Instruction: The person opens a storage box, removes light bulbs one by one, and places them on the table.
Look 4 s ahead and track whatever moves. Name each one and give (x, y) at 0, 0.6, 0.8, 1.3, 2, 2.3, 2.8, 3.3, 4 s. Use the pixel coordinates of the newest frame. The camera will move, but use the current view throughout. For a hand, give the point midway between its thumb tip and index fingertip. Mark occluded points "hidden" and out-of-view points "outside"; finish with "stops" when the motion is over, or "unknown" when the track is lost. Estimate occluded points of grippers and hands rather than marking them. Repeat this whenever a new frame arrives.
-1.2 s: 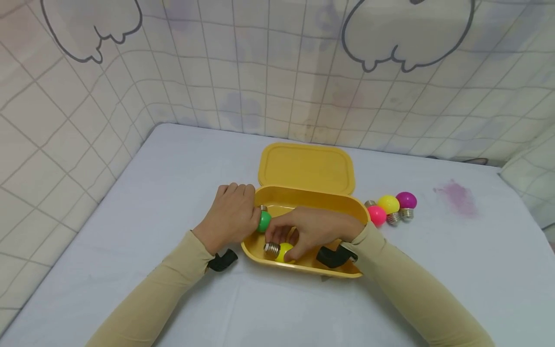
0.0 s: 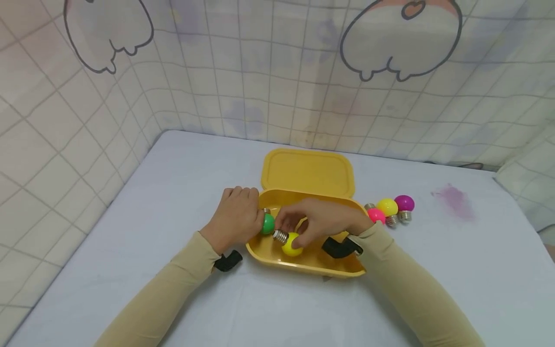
yellow light bulb: (290, 243) (301, 233) (305, 232) (318, 225) (351, 221) (364, 221) (381, 223) (394, 218) (410, 212)
right hand: (284, 236) (297, 226) (301, 223) (317, 217) (350, 212) (363, 213) (380, 213) (392, 208) (408, 202)

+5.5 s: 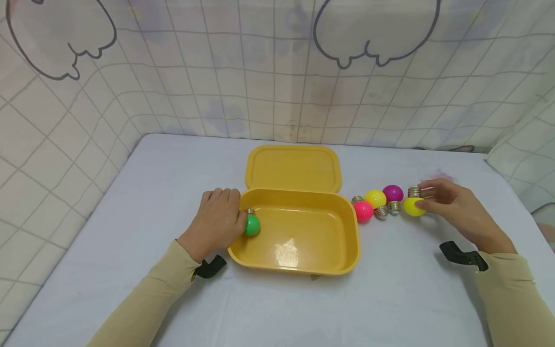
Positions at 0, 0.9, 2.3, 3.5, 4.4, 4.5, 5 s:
right hand: (410, 195) (405, 195) (412, 188) (388, 181) (324, 191) (317, 193) (287, 200)

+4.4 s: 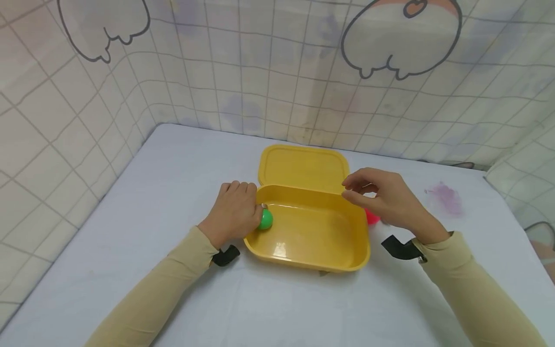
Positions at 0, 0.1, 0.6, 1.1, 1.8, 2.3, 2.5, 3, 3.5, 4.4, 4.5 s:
right hand: (340, 191) (334, 193) (305, 197) (285, 200) (270, 206) (264, 211) stops

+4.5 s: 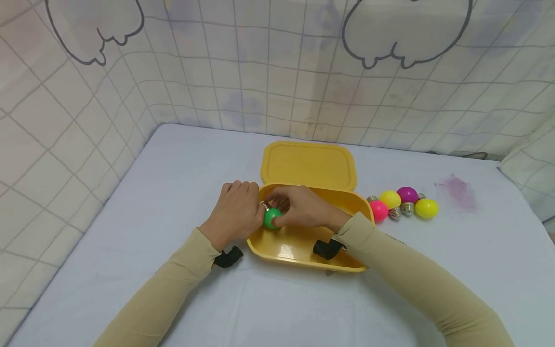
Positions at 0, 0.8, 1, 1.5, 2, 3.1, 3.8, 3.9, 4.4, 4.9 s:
green light bulb: (271, 217) (282, 213) (287, 211) (303, 206) (326, 204) (390, 203) (398, 207) (398, 207) (407, 219) (401, 232)
right hand: (268, 212) (280, 209) (284, 207) (299, 203) (323, 200) (386, 199) (392, 203) (393, 204) (401, 214) (396, 224)

